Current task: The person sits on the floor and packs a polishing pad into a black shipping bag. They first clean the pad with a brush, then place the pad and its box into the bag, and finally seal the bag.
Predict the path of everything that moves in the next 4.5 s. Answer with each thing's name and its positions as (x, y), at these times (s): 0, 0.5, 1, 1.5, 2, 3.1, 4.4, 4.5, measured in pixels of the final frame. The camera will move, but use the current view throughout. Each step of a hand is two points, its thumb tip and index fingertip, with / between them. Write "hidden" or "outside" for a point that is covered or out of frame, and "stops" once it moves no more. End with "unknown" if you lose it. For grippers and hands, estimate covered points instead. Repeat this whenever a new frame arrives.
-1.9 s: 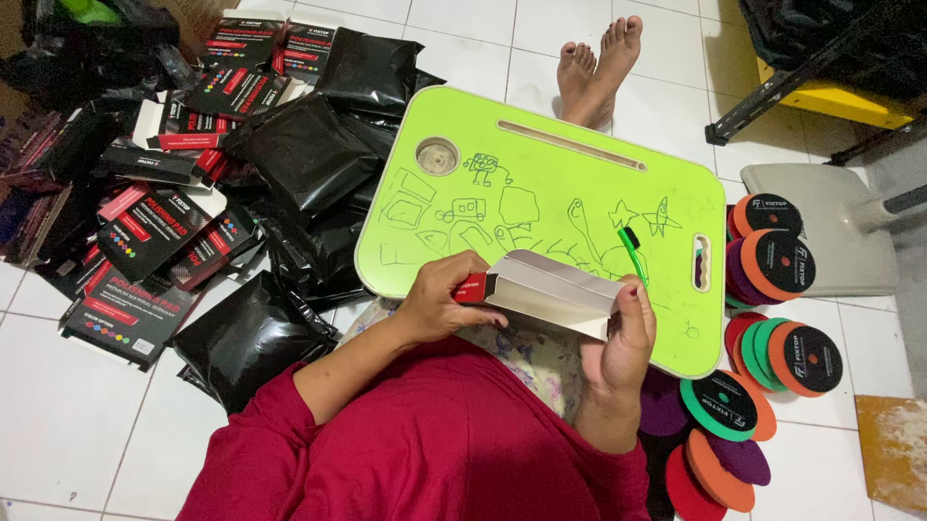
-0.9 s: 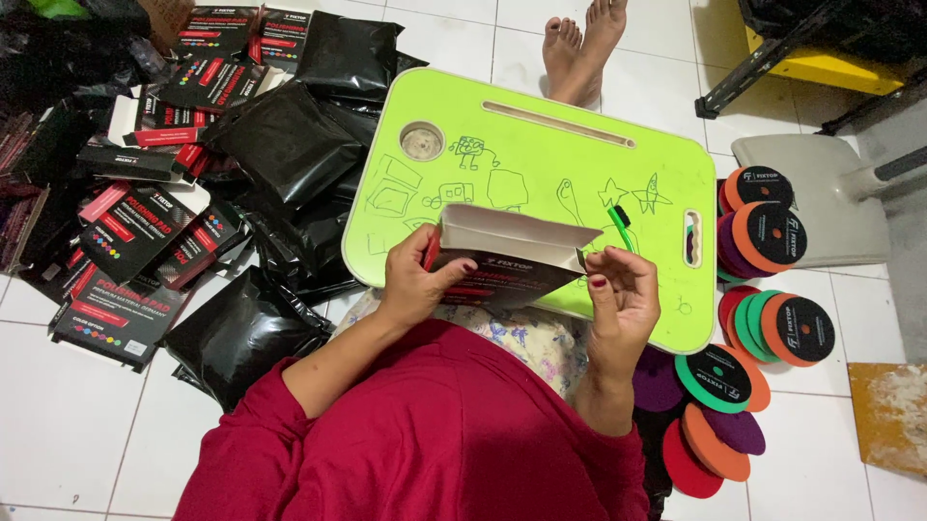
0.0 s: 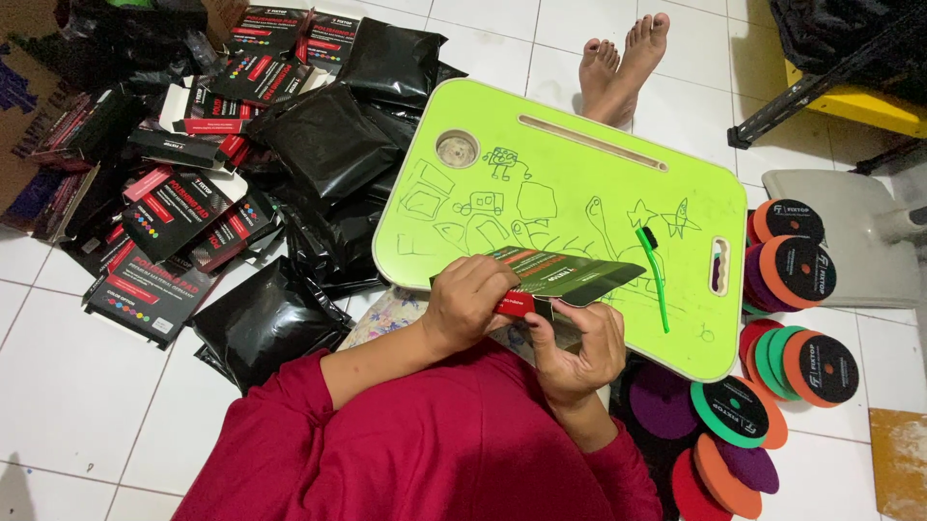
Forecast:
black and red polishing pad box: (550, 279) (548, 278) (550, 277) (539, 289) (556, 282) (545, 320) (522, 273) (522, 267)
left hand: (530, 311)/(514, 284) (522, 296)/(516, 287) (517, 284)/(482, 268) (508, 268)/(487, 265) (524, 295)/(493, 276) (516, 330)/(506, 299) (503, 243)/(486, 256) (502, 242)/(485, 256)
right hand: (525, 318)/(554, 306) (547, 311)/(556, 310) (590, 300)/(608, 274) (618, 292)/(630, 276) (627, 302)/(673, 293) (607, 336)/(609, 314) (532, 311)/(556, 269) (532, 308)/(555, 265)

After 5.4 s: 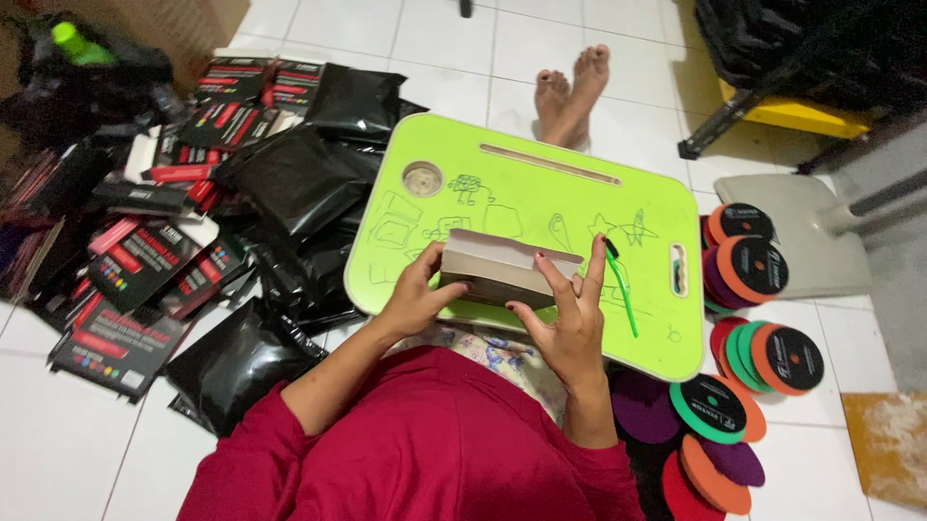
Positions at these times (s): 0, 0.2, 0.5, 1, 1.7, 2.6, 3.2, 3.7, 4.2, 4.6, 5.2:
black and red polishing pad box: (504, 271) (506, 283) (498, 279) (535, 250) (516, 236) (590, 230) (544, 219) (516, 198) (507, 204) (490, 213) (489, 211)
left hand: (467, 290)/(463, 254) (466, 294)/(467, 259) (445, 270)/(434, 259) (479, 279)/(470, 236) (458, 259)/(452, 227) (631, 304)/(635, 294) (524, 201)/(518, 172) (472, 174)/(482, 173) (452, 174)/(476, 179) (421, 211)/(449, 214) (430, 203)/(458, 209)
right hand: (515, 301)/(540, 258) (529, 304)/(586, 248) (537, 297)/(594, 241) (577, 283)/(601, 248) (549, 283)/(565, 256) (602, 294)/(610, 270) (592, 270)/(596, 259) (496, 278)/(518, 243) (533, 271)/(570, 253) (531, 259)/(564, 234) (526, 264)/(559, 236)

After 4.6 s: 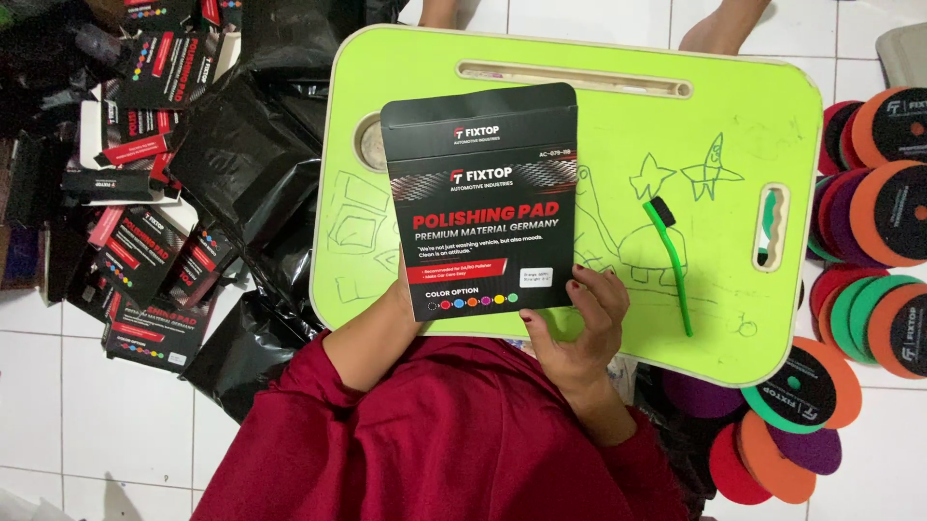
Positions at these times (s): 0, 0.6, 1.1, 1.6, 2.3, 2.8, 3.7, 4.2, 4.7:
black and red polishing pad box: (485, 207) (484, 205) (488, 210) (475, 229) (518, 223) (506, 244) stops
orange polishing pad with black backing: (775, 466) (775, 466) (775, 466) (775, 466) (775, 466) (775, 466) (779, 468) (829, 504) (651, 332)
left hand: (390, 214)/(438, 195) (397, 209)/(443, 201) (479, 193)/(544, 191) (512, 221)/(569, 233) (498, 246)/(493, 189) (637, 338)/(667, 316) (747, 493)/(782, 491) (835, 508)/(880, 489) (632, 262)/(668, 273)
right hand: (523, 313)/(570, 287) (519, 312)/(563, 284) (520, 313)/(564, 284) (503, 331)/(543, 288) (566, 293)/(586, 257) (641, 310)/(661, 281) (797, 501)/outside outside (711, 383)/(771, 337)

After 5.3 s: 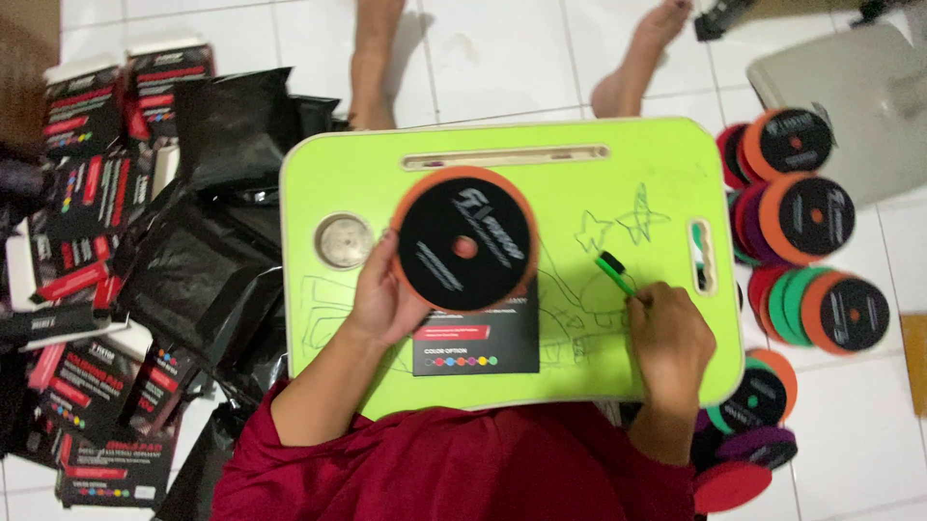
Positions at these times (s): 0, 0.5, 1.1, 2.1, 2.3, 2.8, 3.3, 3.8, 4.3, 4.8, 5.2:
orange polishing pad with black backing: (463, 242) (490, 267) (507, 303) (465, 254) (474, 265) (487, 291) (502, 316) (484, 284) (477, 280) (501, 303) (506, 316)
green toothbrush: (623, 281) (561, 308) (595, 269) (547, 305) (572, 315) (604, 269) (507, 321) (492, 342) (615, 290) (567, 299) (578, 287)
left hand: (394, 228)/(442, 211) (413, 266)/(473, 244) (456, 269)/(500, 273) (395, 257)/(437, 233) (405, 254)/(449, 233) (427, 256)/(470, 254) (451, 270)/(491, 273) (416, 262)/(467, 256) (405, 251)/(464, 243) (449, 267)/(489, 265) (457, 280)/(502, 272)
right hand: (632, 300)/(643, 305) (568, 324)/(568, 309) (605, 285)/(605, 279) (562, 325)/(559, 316) (586, 334)/(581, 326) (612, 287)/(612, 280) (519, 333)/(515, 326) (517, 361)/(510, 349) (624, 315)/(629, 307) (580, 308)/(578, 304) (590, 308)/(592, 295)

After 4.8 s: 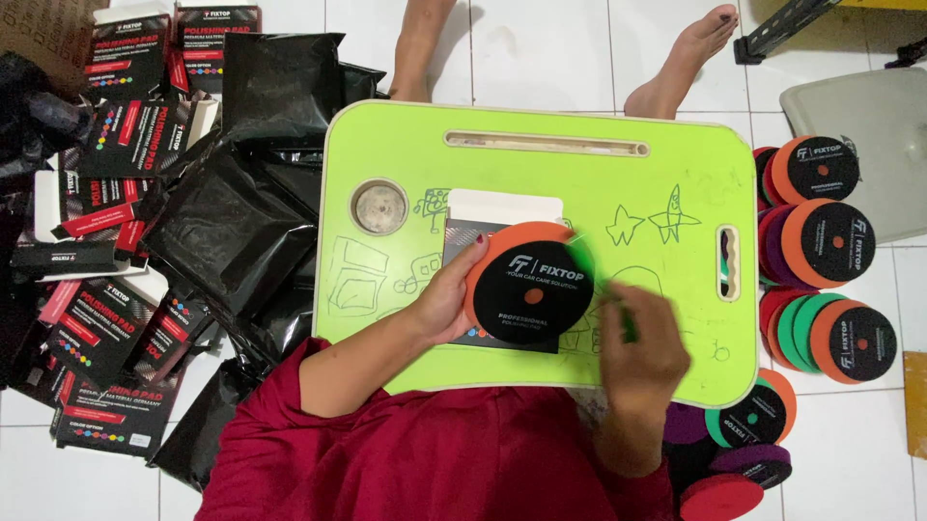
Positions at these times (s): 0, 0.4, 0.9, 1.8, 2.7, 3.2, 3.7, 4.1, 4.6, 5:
orange polishing pad with black backing: (530, 284) (536, 295) (527, 268) (502, 244) (529, 295) (526, 285) (518, 269) (529, 285) (487, 234) (489, 232)
green toothbrush: (601, 282) (612, 271) (473, 328) (619, 269) (622, 273) (633, 282) (593, 317) (507, 305) (508, 309) (655, 262)
left hand: (488, 240)/(524, 243) (496, 252)/(537, 251) (467, 234)/(514, 239) (436, 206)/(492, 209) (490, 250)/(526, 252) (479, 239)/(523, 241) (459, 223)/(512, 231) (476, 241)/(534, 260) (409, 207)/(470, 194) (426, 199)/(480, 198)
right hand: (612, 292)/(613, 287) (622, 294)/(625, 281) (502, 352)/(498, 335) (639, 299)/(639, 288) (620, 288)/(630, 281) (630, 296)/(642, 288) (592, 324)/(592, 310) (522, 331)/(519, 312) (537, 341)/(532, 322) (665, 286)/(673, 271)

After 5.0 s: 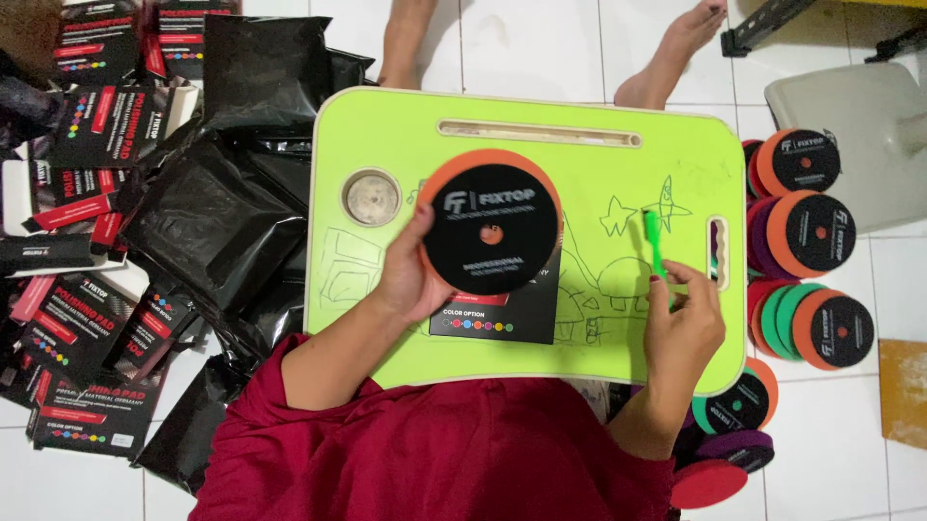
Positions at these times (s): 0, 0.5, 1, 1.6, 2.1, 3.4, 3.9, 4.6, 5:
black and red polishing pad box: (495, 308) (481, 275) (500, 257) (489, 301) (493, 297) (489, 274) (528, 284) (544, 301) (538, 303)
orange polishing pad with black backing: (490, 224) (581, 258) (572, 319) (591, 321) (607, 288) (559, 319) (548, 322) (516, 317) (485, 315)
green toothbrush: (656, 253) (629, 264) (592, 280) stops
left hand: (425, 190)/(479, 189) (473, 232)/(457, 175) (461, 222)/(434, 152) (453, 252)/(477, 230) (460, 272)/(454, 220) (458, 306)/(488, 273) (457, 311)/(488, 268) (452, 318)/(488, 279) (456, 323)/(489, 287)
right hand: (661, 278)/(668, 263) (614, 275)/(620, 250) (613, 321)/(621, 278) (599, 330)/(684, 325) (639, 336)/(739, 291) (590, 349)/(658, 328) (583, 354)/(627, 330) (496, 352)/(532, 325) (483, 340)/(505, 324)

